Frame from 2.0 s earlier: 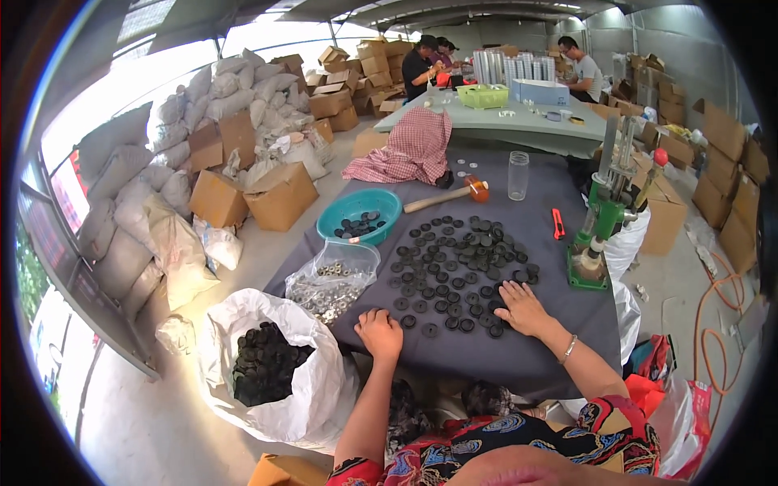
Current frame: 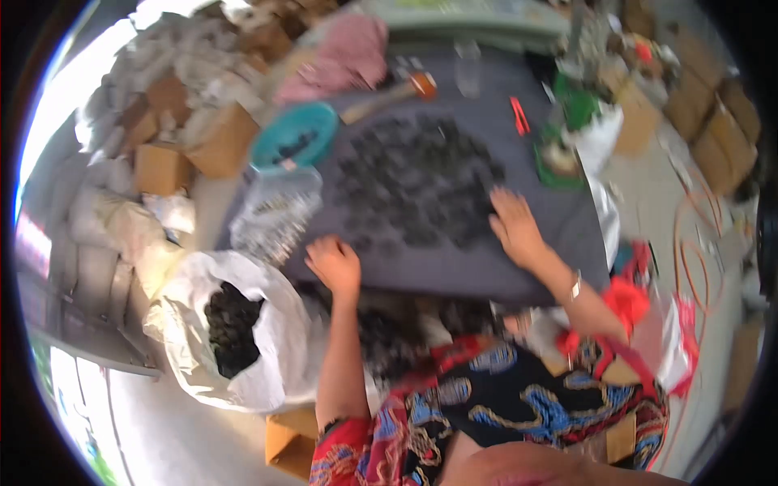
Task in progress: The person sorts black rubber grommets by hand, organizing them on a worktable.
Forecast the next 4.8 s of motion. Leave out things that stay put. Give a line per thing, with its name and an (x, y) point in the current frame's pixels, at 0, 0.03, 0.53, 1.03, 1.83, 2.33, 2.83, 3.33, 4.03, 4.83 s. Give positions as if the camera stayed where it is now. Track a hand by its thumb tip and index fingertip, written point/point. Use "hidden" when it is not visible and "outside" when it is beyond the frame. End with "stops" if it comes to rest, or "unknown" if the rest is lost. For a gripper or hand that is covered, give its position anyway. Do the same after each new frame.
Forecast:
right hand: (493, 222)/(494, 196) (496, 217)/(496, 192) (491, 233)/(486, 210) (472, 250)/(470, 218) (447, 225)/(448, 195) unknown

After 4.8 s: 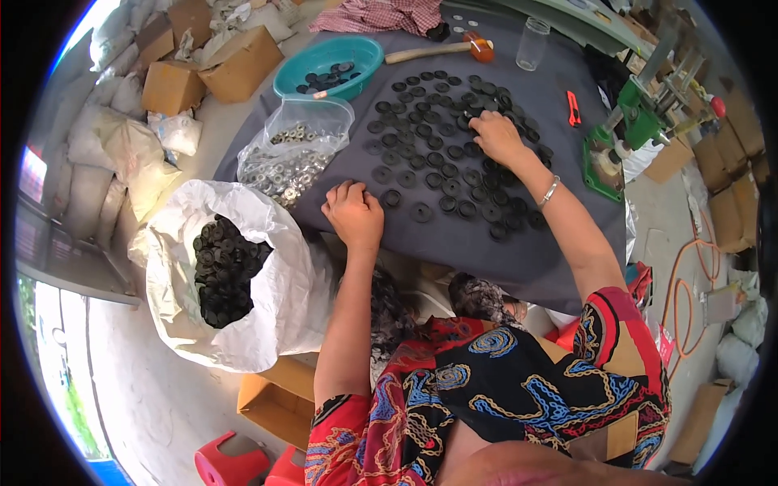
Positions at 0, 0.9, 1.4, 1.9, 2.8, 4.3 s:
right hand: (479, 135)/(475, 128) (486, 135)/(479, 131) (468, 126)/(459, 111) (471, 111)/(472, 107) (458, 103)/(458, 98) (452, 97)/(446, 94)

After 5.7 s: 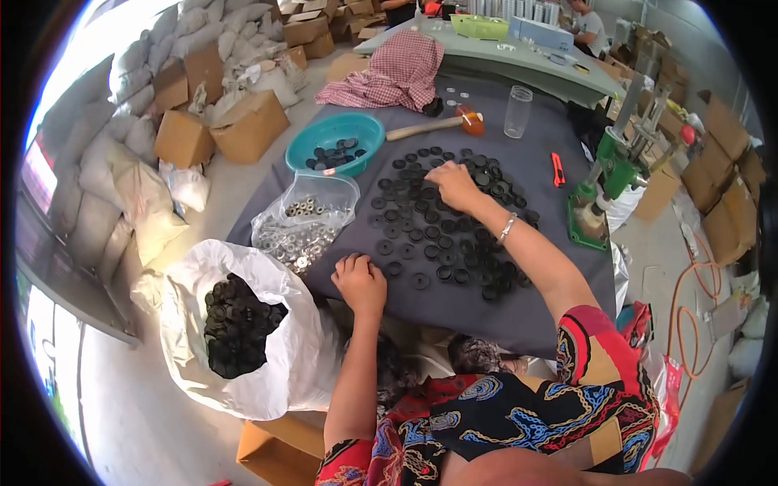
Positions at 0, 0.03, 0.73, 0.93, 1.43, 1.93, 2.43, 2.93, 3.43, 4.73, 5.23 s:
black rubber grommet: hidden hidden hidden hidden hidden hidden (515, 220) (535, 240) hidden hidden hidden

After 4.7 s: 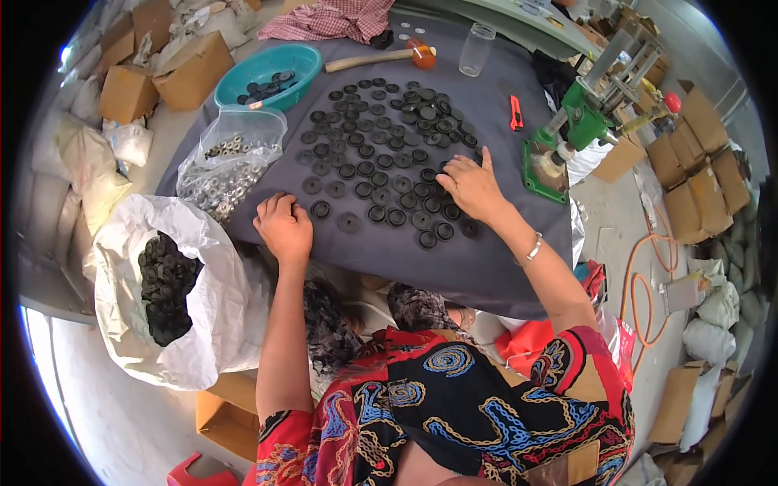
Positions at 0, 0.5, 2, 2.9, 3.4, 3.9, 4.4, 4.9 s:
black rubber grommet: hidden hidden hidden hidden (448, 123) (463, 134) hidden hidden
right hand: (438, 175)/(447, 166) (446, 147)/(454, 142) (448, 143)/(451, 140) (413, 143)/(413, 136) (445, 129)/(444, 121) (466, 137)/(461, 132) (481, 153)/(470, 151) (480, 154)/(479, 142)

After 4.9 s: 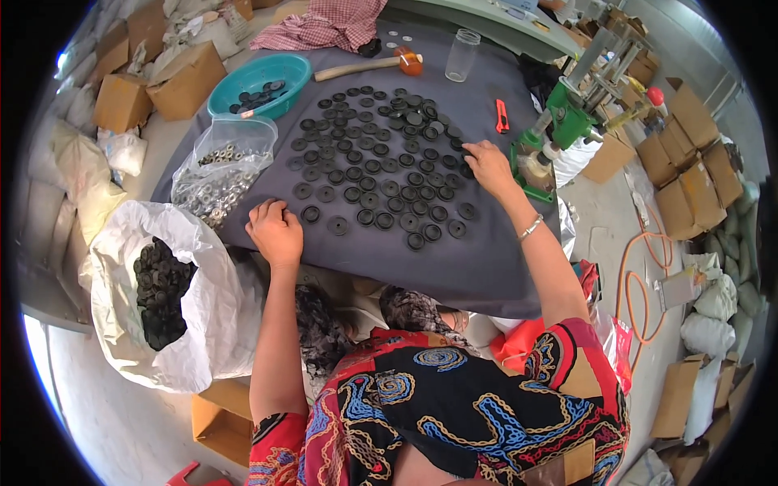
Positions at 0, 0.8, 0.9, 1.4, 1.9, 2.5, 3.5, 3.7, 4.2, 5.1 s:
black rubber grommet: (467, 151) (473, 151) (474, 152) (472, 152) (486, 187) hidden hidden hidden hidden hidden
right hand: (468, 159)/(467, 147) (467, 153)/(468, 147) (466, 155)/(468, 147) (466, 157)/(470, 150) (484, 186)/(490, 177) (462, 198)/(470, 172) (448, 162)/(455, 145) (462, 160)/(465, 153) (457, 138)/(454, 128) (451, 149)/(455, 137)

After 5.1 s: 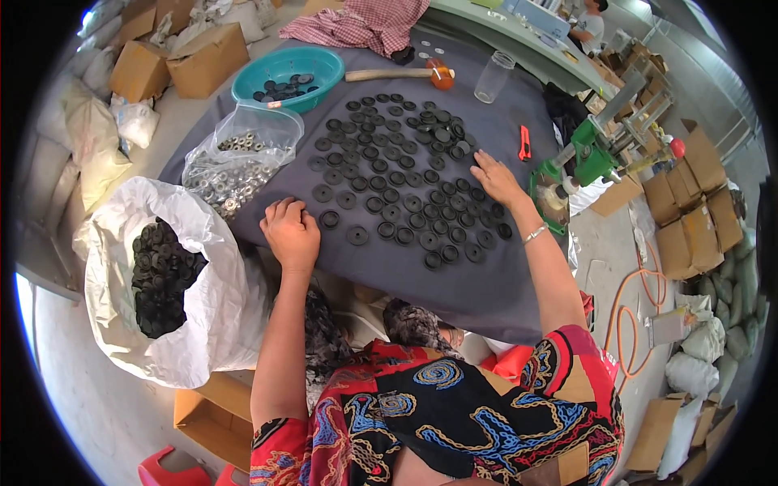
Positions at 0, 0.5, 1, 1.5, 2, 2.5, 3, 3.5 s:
black rubber grommet: hidden (465, 147) (463, 147) (482, 152) (479, 153) hidden hidden hidden
right hand: (473, 167)/(477, 155) (458, 176)/(461, 162) (462, 152)/(464, 142) (487, 146)/(487, 145) (480, 154)/(478, 147) (472, 158)/(459, 146) (464, 137)/(467, 126) (453, 131)/(460, 128)

